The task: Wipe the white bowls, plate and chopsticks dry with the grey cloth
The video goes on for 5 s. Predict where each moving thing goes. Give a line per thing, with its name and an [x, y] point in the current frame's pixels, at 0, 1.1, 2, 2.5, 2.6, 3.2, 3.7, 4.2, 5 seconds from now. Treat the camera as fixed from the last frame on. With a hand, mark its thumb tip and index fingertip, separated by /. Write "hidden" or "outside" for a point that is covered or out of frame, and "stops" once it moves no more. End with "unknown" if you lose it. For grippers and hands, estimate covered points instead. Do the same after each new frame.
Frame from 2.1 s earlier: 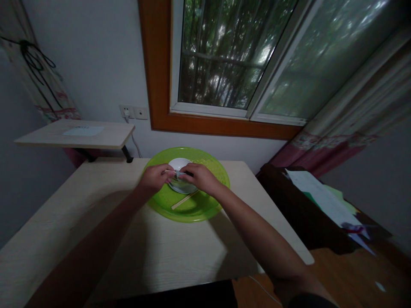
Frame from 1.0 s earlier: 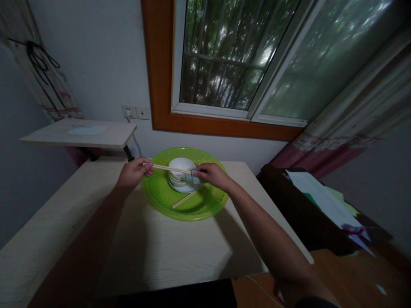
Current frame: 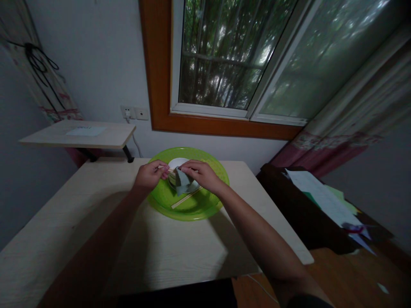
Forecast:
pair of wooden chopsticks: [175, 169] [176, 173] [173, 173] [186, 183] [186, 183] [183, 171] [190, 172] [180, 176] [177, 171]
grey cloth: [182, 181] [194, 187] [208, 184] [183, 192] [185, 191] [187, 188] [206, 166] [190, 178] [215, 171]
left hand: [168, 167]/[169, 169] [166, 166]/[166, 168] [157, 166]/[156, 167] [177, 166]/[177, 168] [179, 165]/[178, 163] [184, 166]/[181, 167] [189, 174]/[188, 178] [184, 178]/[184, 180] [166, 171]/[165, 175]
right hand: [182, 171]/[179, 172] [187, 178]/[184, 175] [208, 172]/[206, 169] [186, 183]/[184, 175] [186, 185]/[185, 173] [192, 175]/[197, 166] [203, 160]/[206, 158] [193, 178]/[191, 173] [212, 166]/[210, 164]

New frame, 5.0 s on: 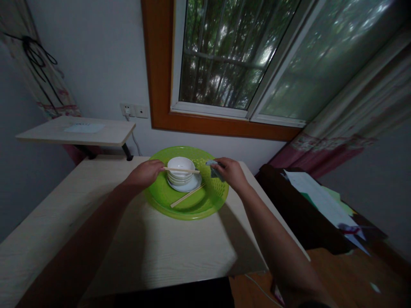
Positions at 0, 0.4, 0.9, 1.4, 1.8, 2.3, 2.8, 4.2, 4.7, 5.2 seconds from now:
pair of wooden chopsticks: [177, 170] [176, 174] [176, 174] [179, 176] [172, 174] [178, 177] [172, 174] [180, 183] [194, 180] [190, 181]
grey cloth: [215, 170] [183, 181] [186, 179] [183, 181] [194, 179] [183, 181] [202, 177] [206, 183] [218, 177] [209, 179]
left hand: [165, 169]/[164, 174] [175, 175]/[176, 178] [172, 173]/[172, 176] [177, 178]/[177, 180] [165, 173]/[164, 175] [176, 177]/[177, 180] [158, 173]/[158, 175] [169, 184]/[164, 189] unknown
right hand: [212, 165]/[210, 163] [183, 180]/[178, 174] [187, 177]/[184, 173] [185, 180]/[182, 176] [194, 179]/[191, 175] [184, 180]/[180, 177] [207, 176]/[204, 174] [209, 184]/[204, 180] [222, 177]/[218, 174] [213, 179]/[209, 176]

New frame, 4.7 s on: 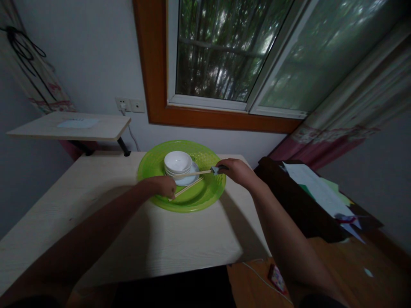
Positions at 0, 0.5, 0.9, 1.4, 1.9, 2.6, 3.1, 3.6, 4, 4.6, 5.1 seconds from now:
pair of wooden chopsticks: [191, 174] [188, 175] [185, 178] [179, 190] [175, 186] stops
pair of wooden chopsticks: [186, 188] [187, 187] [188, 188] [177, 164] [173, 169] [171, 169] [170, 166] [173, 168] [165, 167] [179, 175] [175, 171]
grey cloth: [215, 170] [206, 172] [203, 175] [198, 187] [202, 174] [180, 177] [190, 177] [182, 179] [192, 179] [202, 164] [180, 177]
right hand: [219, 171]/[215, 167] [210, 172]/[206, 170] [208, 175]/[204, 173] [202, 187]/[196, 186] [205, 173]/[202, 169] [180, 173]/[179, 168] [190, 169]/[190, 168] [178, 172]/[178, 170] [193, 171]/[192, 169] [208, 152]/[210, 152] [186, 173]/[186, 170]

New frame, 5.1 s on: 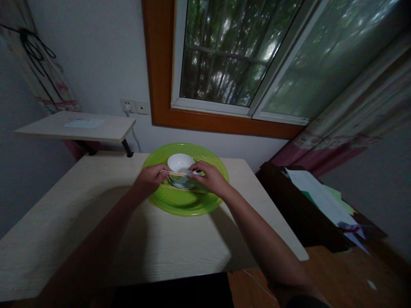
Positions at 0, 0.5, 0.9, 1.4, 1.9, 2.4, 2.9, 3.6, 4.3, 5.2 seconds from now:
pair of wooden chopsticks: [180, 174] [177, 176] [173, 173] [172, 173] [177, 176] [170, 178] [178, 175] [190, 169] stops
grey cloth: [184, 180] [181, 185] [192, 185] [192, 183] [187, 186] [208, 174] [178, 189] [183, 179] [198, 163] [195, 165]
left hand: [166, 172]/[167, 177] [172, 176]/[174, 179] [158, 170]/[159, 174] [155, 171]/[157, 175] [161, 173]/[162, 176] [153, 171]/[152, 174] [177, 173]/[176, 176] [180, 170]/[177, 169] [182, 183]/[176, 190] [182, 182]/[177, 189]
right hand: [190, 176]/[189, 173] [180, 180]/[180, 177] [192, 178]/[191, 176] [191, 177]/[191, 176] [187, 178]/[185, 177] [212, 167]/[212, 164] [185, 175]/[182, 179] [189, 172]/[192, 166] [208, 157]/[215, 154] [204, 158]/[210, 155]

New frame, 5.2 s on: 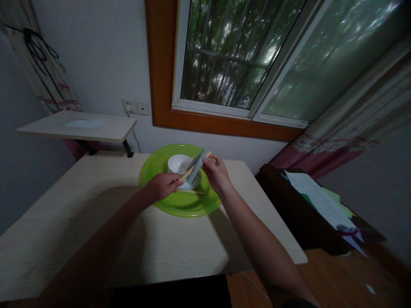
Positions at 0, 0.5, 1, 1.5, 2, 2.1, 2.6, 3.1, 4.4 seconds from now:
pair of wooden chopsticks: [193, 169] [192, 170] [193, 168] [183, 172] [180, 177] [180, 177] [178, 177] [181, 181] [177, 181]
grey cloth: [196, 166] [197, 166] [190, 174] [209, 160] [195, 177] [192, 178] [196, 182] [199, 167] [191, 186]
left hand: [182, 183]/[177, 189] [181, 185]/[175, 191] [182, 182]/[177, 189] [170, 176]/[169, 181] [169, 178]/[168, 180] [169, 178]/[168, 180] [165, 177]/[163, 182] [164, 180]/[161, 186] [162, 179]/[157, 188]
right hand: [204, 160]/[211, 157] [207, 158]/[213, 155] [197, 167]/[204, 163] [215, 157]/[220, 155] [187, 181]/[185, 168] [193, 175]/[190, 167] [198, 180]/[195, 176] [203, 169]/[199, 166] [196, 183]/[191, 180]

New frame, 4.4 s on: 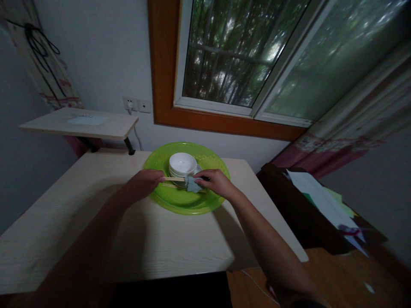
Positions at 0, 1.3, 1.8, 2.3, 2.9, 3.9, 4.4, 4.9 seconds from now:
pair of wooden chopsticks: [179, 179] [181, 179] [182, 179] [181, 180] [195, 164] [183, 171] [179, 172] [175, 172]
grey cloth: [193, 184] [193, 183] [184, 185] [188, 185] [192, 170] [221, 151] [175, 181] [205, 173]
left hand: [164, 177]/[159, 185] [168, 177]/[162, 184] [177, 182]/[174, 186] [175, 179]/[172, 183] [176, 169]/[176, 170] [163, 176]/[159, 182] [168, 178]/[170, 179] [156, 171]/[154, 177]
right hand: [197, 181]/[193, 178] [196, 182]/[193, 180] [188, 184]/[184, 181] [192, 184]/[187, 181] [196, 163]/[198, 159] [230, 149]/[235, 148] [182, 183]/[178, 180] [212, 174]/[209, 171]

